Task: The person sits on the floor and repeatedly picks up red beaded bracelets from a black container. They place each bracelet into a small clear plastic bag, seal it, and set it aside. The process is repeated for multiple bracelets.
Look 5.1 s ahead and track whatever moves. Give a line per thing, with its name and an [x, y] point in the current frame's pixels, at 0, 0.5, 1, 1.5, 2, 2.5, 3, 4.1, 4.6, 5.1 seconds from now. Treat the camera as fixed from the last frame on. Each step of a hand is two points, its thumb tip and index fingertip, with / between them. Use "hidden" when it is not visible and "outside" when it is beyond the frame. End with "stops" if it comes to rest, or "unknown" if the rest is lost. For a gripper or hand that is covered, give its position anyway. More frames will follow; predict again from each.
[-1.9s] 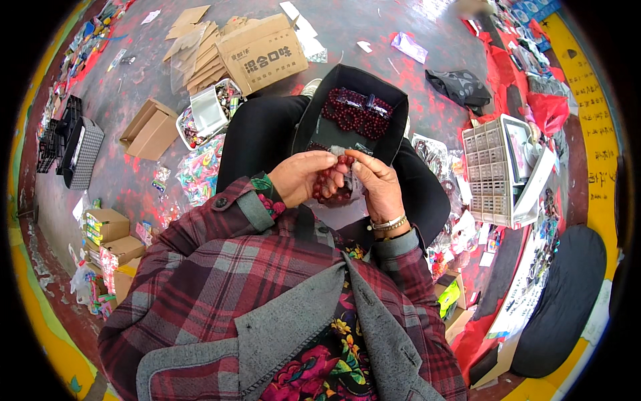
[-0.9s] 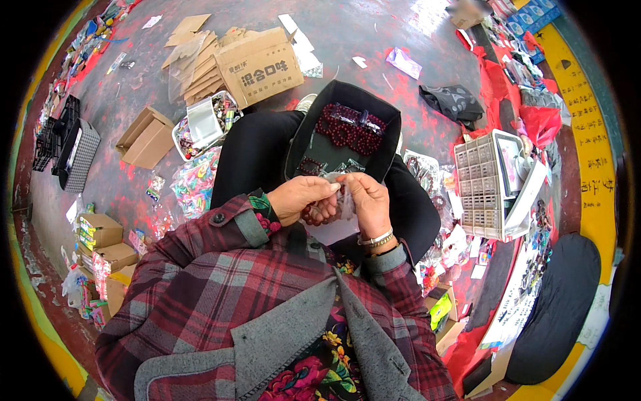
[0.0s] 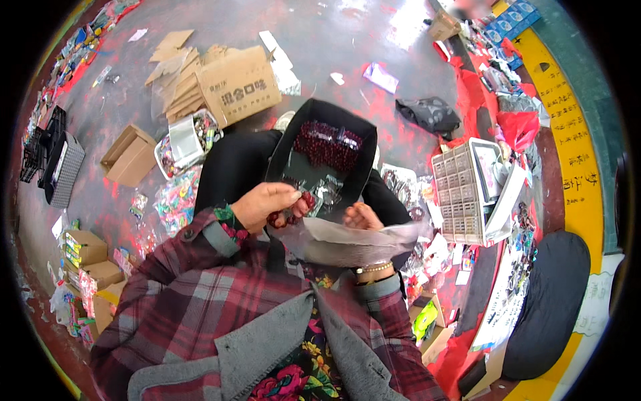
red beaded bracelet: [291, 207] [315, 211] [313, 208] [301, 189] [299, 220] [302, 220] [306, 220] [310, 219] [310, 221] [306, 224]
grey-purple cloth: [356, 242] [352, 220] [347, 222] [341, 217] [330, 215] [335, 211] stops
left hand: [295, 193]/[303, 207] [315, 199]/[326, 207] [313, 200]/[320, 213] [296, 179]/[312, 189] [303, 185]/[313, 205] [304, 194]/[311, 210] stops
right hand: [364, 204]/[357, 206] [365, 176]/[351, 174] [355, 179]/[342, 178] [327, 206]/[324, 187] [313, 205]/[317, 181] [313, 198]/[315, 190] [318, 199]/[320, 192] [319, 201]/[319, 196] [314, 214]/[318, 194] [314, 212]/[319, 191]

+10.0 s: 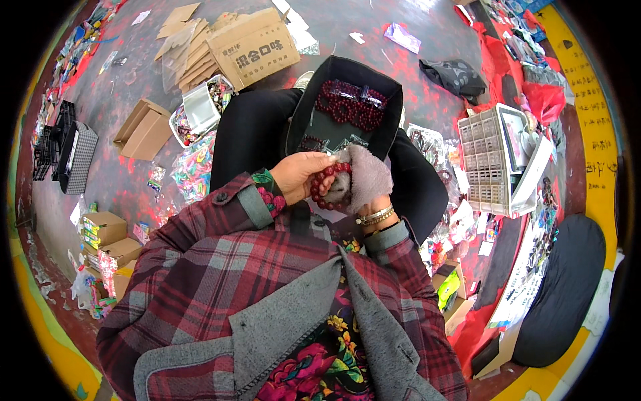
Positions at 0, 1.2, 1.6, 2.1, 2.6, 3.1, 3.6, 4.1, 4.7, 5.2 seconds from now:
red beaded bracelet: [332, 185] [332, 168] [332, 178] [328, 178] [328, 184] [324, 170] [298, 137] [297, 141] [308, 153] [335, 158]
grey-purple cloth: [364, 177] [365, 177] [363, 175] [363, 179] [363, 178] [355, 175] [373, 161] [315, 186] hidden hidden
left hand: [328, 153]/[334, 164] [317, 136]/[327, 155] [322, 146]/[331, 162] [326, 149]/[332, 168] [331, 154]/[336, 177] [319, 136]/[331, 159] [286, 112]/[299, 127] [288, 119]/[302, 132] [304, 131]/[316, 147] [337, 176]/[328, 157]
right hand: [343, 168]/[347, 154] [329, 187]/[339, 151] [329, 178]/[341, 153] [338, 168]/[342, 153] [340, 177]/[349, 157] [335, 166]/[339, 155] [370, 171]/[356, 144] [330, 186]/[332, 185] [332, 146]/[314, 155] [346, 148]/[322, 148]

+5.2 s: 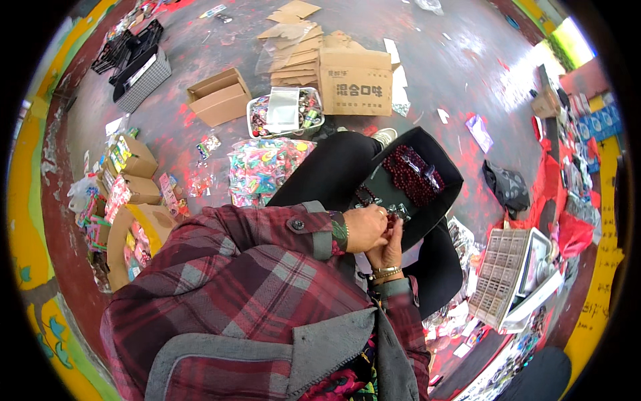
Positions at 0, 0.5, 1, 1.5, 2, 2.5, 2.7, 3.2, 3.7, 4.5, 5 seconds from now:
red beaded bracelet: [390, 225] [385, 241] [384, 236] [384, 234] [383, 235] stops
left hand: [385, 241]/[385, 222] [338, 138]/[336, 147] [266, 141]/[264, 139] [271, 135]/[269, 138] [259, 145]/[254, 144] [260, 120]/[262, 121] [267, 123]/[269, 124] [288, 142]/[280, 138] [269, 135]/[262, 136] [256, 117]/[254, 122] [279, 83]/[278, 94]
right hand: [402, 220]/[381, 210] [392, 229]/[383, 223] [386, 224]/[379, 221] [385, 223]/[379, 221] [383, 224]/[377, 222] [382, 227]/[378, 225] [382, 225]/[377, 224] [383, 229]/[377, 228] [380, 228]/[374, 227] stops

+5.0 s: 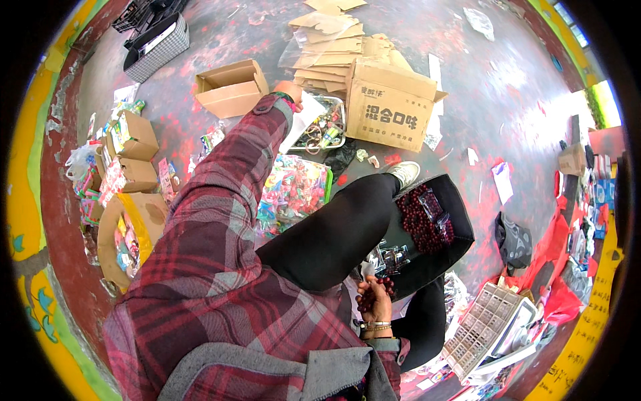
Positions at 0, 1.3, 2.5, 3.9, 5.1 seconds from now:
red beaded bracelet: [375, 293] [374, 293] [374, 293] [393, 299] [428, 361]
stack of clear plastic bags: [302, 118] [290, 123] [283, 123] [284, 116] [284, 116]
single clear plastic bag: hidden hidden hidden [315, 187] [387, 344]
left hand: [304, 88]/[301, 100] [258, 136]/[255, 137] [265, 150]/[265, 154] [325, 157]/[331, 158] [415, 344]/[415, 333]
right hand: [375, 281]/[370, 278] [374, 281]/[368, 278] [374, 280]/[369, 278] [398, 285]/[394, 285] [425, 347]/[429, 342]

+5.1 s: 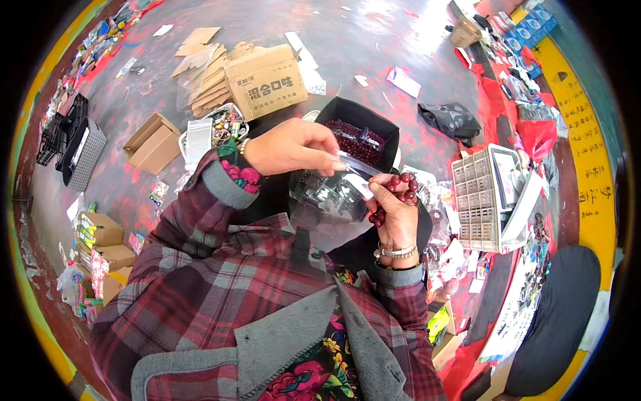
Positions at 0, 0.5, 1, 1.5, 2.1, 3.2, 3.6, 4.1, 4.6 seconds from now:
red beaded bracelet: [394, 196] [405, 193] [398, 199] [401, 196] [406, 198] [388, 195] [388, 196] [394, 191] [372, 200]
single clear plastic bag: [330, 195] [338, 177] [351, 161] [347, 132] [343, 208] [338, 212] [339, 204] [341, 213] [338, 230]
left hand: [336, 163]/[336, 162] [328, 149]/[334, 151] [335, 156]/[347, 142] [341, 191]/[363, 176] [368, 189]/[374, 164] [353, 185]/[358, 179] [346, 179]/[355, 176] [344, 184]/[352, 182] [352, 211]/[361, 212]
right hand: [375, 184]/[376, 179] [385, 180]/[387, 173] [389, 177]/[376, 175] [391, 176]/[388, 175] [387, 202]/[386, 203] [374, 195]/[378, 188] [371, 195]/[376, 193] [374, 195]/[375, 187] [357, 206]/[360, 184]

